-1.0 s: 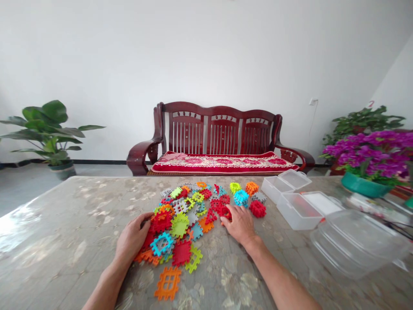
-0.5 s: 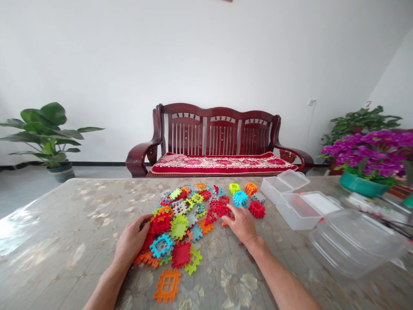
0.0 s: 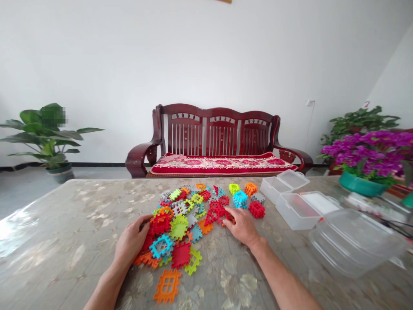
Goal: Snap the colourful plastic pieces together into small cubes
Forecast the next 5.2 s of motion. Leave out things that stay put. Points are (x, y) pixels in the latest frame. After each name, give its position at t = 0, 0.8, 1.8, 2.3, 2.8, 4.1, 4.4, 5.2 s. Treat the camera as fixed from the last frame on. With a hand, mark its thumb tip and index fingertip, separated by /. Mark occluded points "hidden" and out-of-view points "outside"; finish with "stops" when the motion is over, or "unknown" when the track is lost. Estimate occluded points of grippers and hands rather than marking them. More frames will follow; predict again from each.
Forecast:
red square piece with hole: (221, 213) (222, 214) (223, 213) (231, 208) (256, 200) (257, 206) stops
right hand: (224, 221)/(224, 209) (220, 221)/(223, 206) (226, 219)/(224, 208) (231, 213)/(231, 200) (256, 206)/(258, 193) (230, 219)/(226, 216) (208, 232)/(205, 212) outside/(157, 275)

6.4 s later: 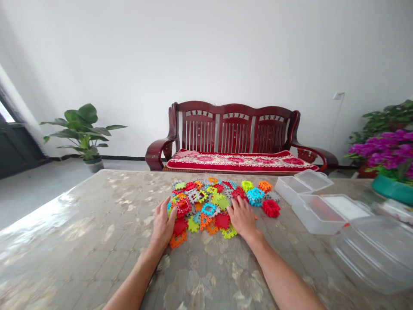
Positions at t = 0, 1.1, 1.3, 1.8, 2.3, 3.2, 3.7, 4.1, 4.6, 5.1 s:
solid grey square piece: hidden hidden hidden hidden (233, 206) (233, 205) (232, 205) (273, 185) (272, 193) hidden
right hand: (229, 207)/(231, 200) (235, 203)/(230, 196) (236, 210)/(227, 198) (229, 206)/(223, 201) (239, 201)/(234, 195) (234, 211)/(233, 199) (233, 209)/(233, 199) (269, 188)/(276, 181) (273, 195)/(278, 188) (258, 194)/(260, 186)

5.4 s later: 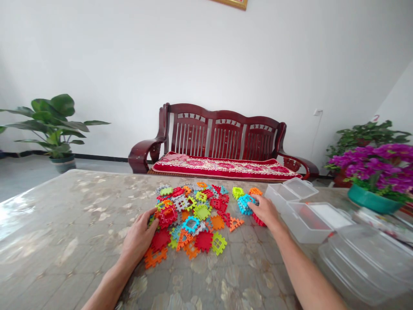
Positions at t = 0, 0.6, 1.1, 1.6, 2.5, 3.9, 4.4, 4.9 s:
left hand: (156, 217)/(156, 210) (156, 217)/(157, 210) (156, 217)/(157, 210) (157, 217)/(157, 210) (157, 218)/(157, 210) (154, 212)/(147, 204) (159, 210)/(158, 206) (158, 210)/(159, 206)
right hand: (250, 203)/(251, 196) (243, 202)/(252, 191) (241, 203)/(249, 193) (270, 201)/(268, 194) (274, 203)/(268, 201) (243, 209)/(238, 204) (205, 228)/(198, 229) (223, 207)/(218, 206)

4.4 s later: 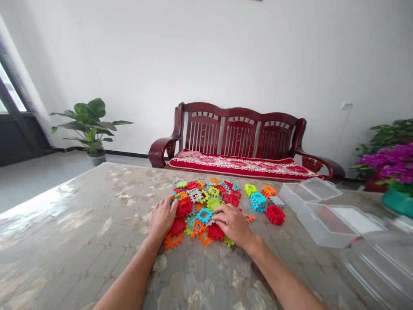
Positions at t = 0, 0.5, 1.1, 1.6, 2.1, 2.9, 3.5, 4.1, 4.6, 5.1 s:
grey window piece: hidden (228, 205) (231, 208) (242, 193) (278, 198) stops
right hand: (217, 220)/(211, 220) (235, 202)/(230, 200) (235, 215)/(231, 202) (245, 199)/(247, 191) (278, 200)/(284, 194) (271, 196)/(269, 192) (237, 211)/(233, 205) (236, 208)/(237, 200) (241, 207)/(231, 204) (235, 217)/(230, 204)

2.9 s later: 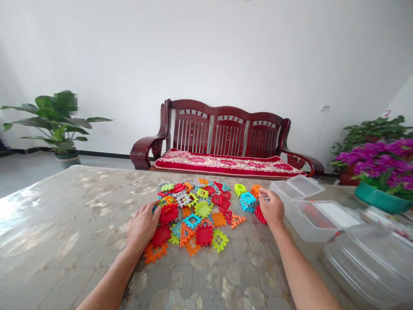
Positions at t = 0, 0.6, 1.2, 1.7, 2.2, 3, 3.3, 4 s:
solid red square piece: hidden (224, 209) (225, 208) (223, 212) (222, 213) (222, 214) (222, 214) (267, 206)
right hand: (261, 195)/(258, 191) (227, 213)/(223, 207) (226, 210)/(227, 201) (231, 209)/(221, 206) (225, 219)/(220, 206) (224, 221)/(220, 204) (225, 220)/(221, 205) (266, 207)/(274, 200)

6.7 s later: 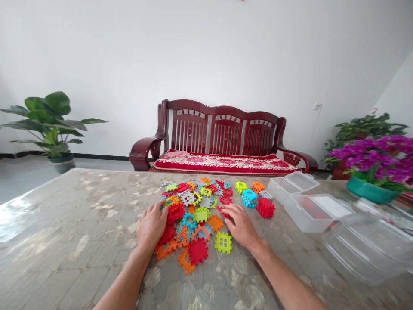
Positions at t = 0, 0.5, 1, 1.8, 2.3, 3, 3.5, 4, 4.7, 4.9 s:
solid orange square piece: (215, 223) (216, 223) (221, 220) (232, 210) (234, 209) (262, 182) (260, 183) (258, 186) stops
right hand: (227, 220)/(219, 212) (217, 230)/(211, 214) (225, 222)/(216, 219) (241, 215)/(227, 203) (235, 215)/(237, 199) (261, 187)/(268, 178) (261, 186)/(267, 179) (239, 198)/(237, 191) (214, 241)/(202, 235) (219, 226)/(211, 219)

